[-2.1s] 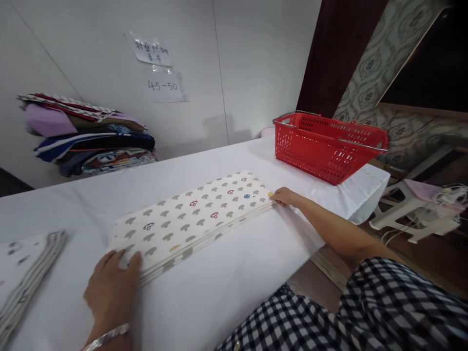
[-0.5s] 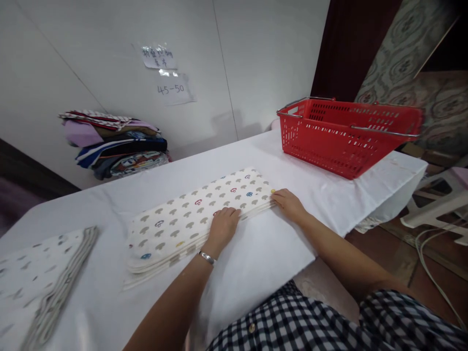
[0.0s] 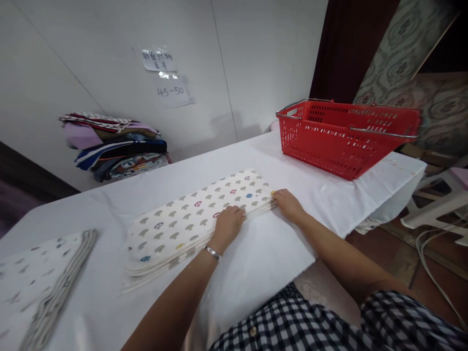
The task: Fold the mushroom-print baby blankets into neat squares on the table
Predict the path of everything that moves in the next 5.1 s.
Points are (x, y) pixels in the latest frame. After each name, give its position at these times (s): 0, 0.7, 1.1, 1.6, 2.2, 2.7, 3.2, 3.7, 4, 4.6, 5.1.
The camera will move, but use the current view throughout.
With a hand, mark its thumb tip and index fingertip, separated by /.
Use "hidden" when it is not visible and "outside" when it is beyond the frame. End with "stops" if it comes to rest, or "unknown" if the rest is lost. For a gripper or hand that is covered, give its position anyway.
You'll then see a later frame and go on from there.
cream mushroom-print baby blanket: (200, 214) (200, 213) (200, 212) (200, 212) (200, 212) (200, 212) (200, 213) (200, 213) (199, 213) (209, 213) (216, 213)
left hand: (244, 216)/(244, 215) (253, 210)/(253, 209) (251, 210)/(258, 207) (250, 210)/(257, 204) (253, 211)/(258, 210) (254, 212)/(259, 210) (253, 214)/(257, 211) (250, 216)/(255, 212) (251, 216)/(255, 212) (247, 220)/(249, 218) (206, 243)/(206, 242)
right hand: (275, 200)/(271, 201) (275, 198)/(271, 201) (276, 198)/(271, 201) (275, 202)/(269, 199) (278, 201)/(270, 199) (276, 201)/(270, 201) (278, 204)/(270, 203) (283, 195)/(280, 195) (276, 197)/(279, 202) (278, 200)/(282, 203) (277, 201)/(282, 198)

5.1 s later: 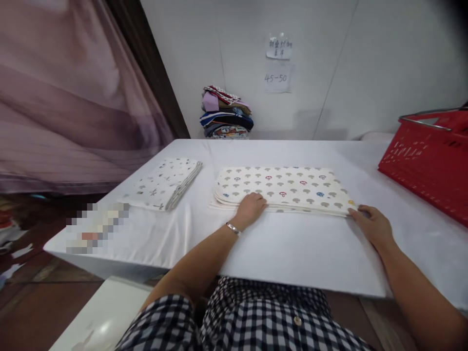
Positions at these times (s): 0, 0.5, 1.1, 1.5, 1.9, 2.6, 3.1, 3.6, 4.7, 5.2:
cream mushroom-print baby blanket: (281, 189) (276, 189) (276, 190) (275, 188) (276, 187) (277, 189) (271, 187) (274, 188) stops
left hand: (267, 205)/(265, 205) (228, 203)/(230, 202) (228, 201)/(231, 202) (225, 204)/(229, 203) (223, 205)/(229, 203) (230, 205)/(233, 206) (229, 204)/(232, 204) (240, 203)/(241, 202) (264, 202)/(263, 204) (264, 203)/(267, 202)
right hand: (349, 209)/(356, 211) (318, 204)/(315, 199) (245, 204)/(242, 204) (245, 204)/(241, 205) (246, 206)/(238, 205) (247, 208)/(240, 205) (319, 205)/(312, 203) (320, 205)/(313, 201) (286, 203)/(280, 204) (287, 203)/(279, 201)

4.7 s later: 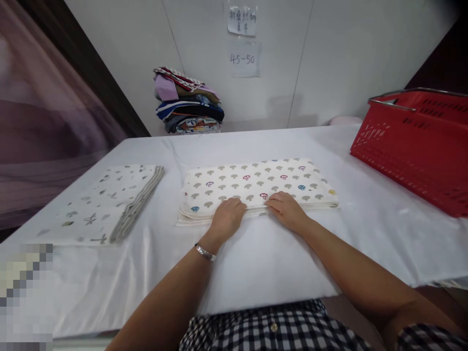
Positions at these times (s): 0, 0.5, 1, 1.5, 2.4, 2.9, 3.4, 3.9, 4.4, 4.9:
left hand: (245, 208)/(244, 211) (245, 211)/(248, 209) (245, 210)/(246, 212) (246, 210)/(245, 215) (185, 216)/(191, 214) (185, 215)/(183, 215) (186, 207)/(182, 211) (185, 210)/(177, 205) (193, 200)/(184, 194) (226, 206)/(224, 207)
right hand: (270, 206)/(263, 208) (270, 206)/(261, 205) (269, 207)/(262, 209) (269, 209)/(263, 211) (270, 210)/(265, 211) (270, 211)/(264, 210) (269, 212)/(263, 211) (269, 211)/(262, 210) (267, 206)/(260, 206) (283, 203)/(276, 202)

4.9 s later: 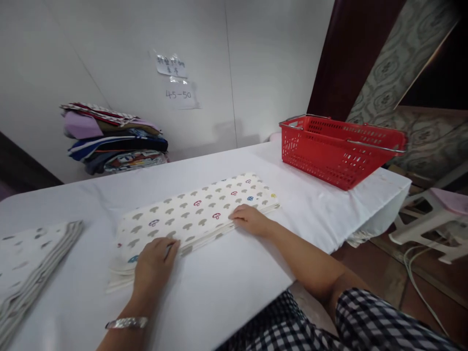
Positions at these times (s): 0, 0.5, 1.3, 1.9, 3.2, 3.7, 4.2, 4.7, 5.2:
cream mushroom-print baby blanket: (200, 213) (197, 212) (196, 215) (199, 217) (208, 217) stops
left hand: (177, 243)/(176, 245) (189, 250)/(191, 242) (188, 253)/(191, 242) (186, 252)/(189, 240) (181, 269)/(195, 255) (216, 243)/(218, 241) (229, 235)/(227, 233) stops
right hand: (236, 219)/(230, 221) (278, 198)/(280, 204) (275, 200)/(280, 204) (273, 200)/(278, 202) (282, 197)/(282, 189) (260, 216)/(256, 216) (247, 224)/(240, 225) (247, 221)/(241, 224) (246, 225)/(239, 225)

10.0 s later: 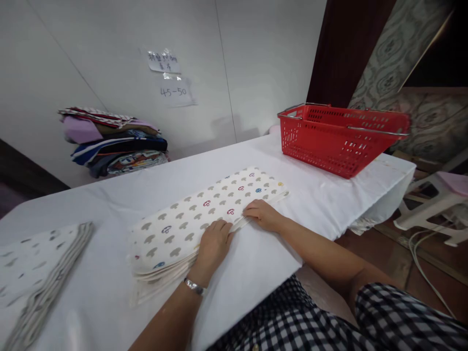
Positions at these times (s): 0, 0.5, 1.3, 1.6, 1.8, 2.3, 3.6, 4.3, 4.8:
cream mushroom-print baby blanket: (209, 213) (210, 212) (226, 211) (226, 210) (223, 212) (218, 215) (216, 212) (226, 200) (238, 193)
left hand: (232, 232)/(233, 229) (230, 232)/(233, 228) (214, 241)/(217, 249) (175, 263)/(176, 262) (153, 275)/(137, 269) (145, 266)/(123, 267) (140, 263)/(118, 266) (195, 183)/(177, 168) (269, 183)/(257, 169)
right hand: (248, 216)/(242, 218) (281, 187)/(279, 183) (280, 191)/(281, 184) (279, 191)/(279, 184) (277, 190)/(275, 181) (220, 214)/(209, 204) (210, 215)/(208, 204) (215, 187)/(210, 186) (267, 169)/(252, 181)

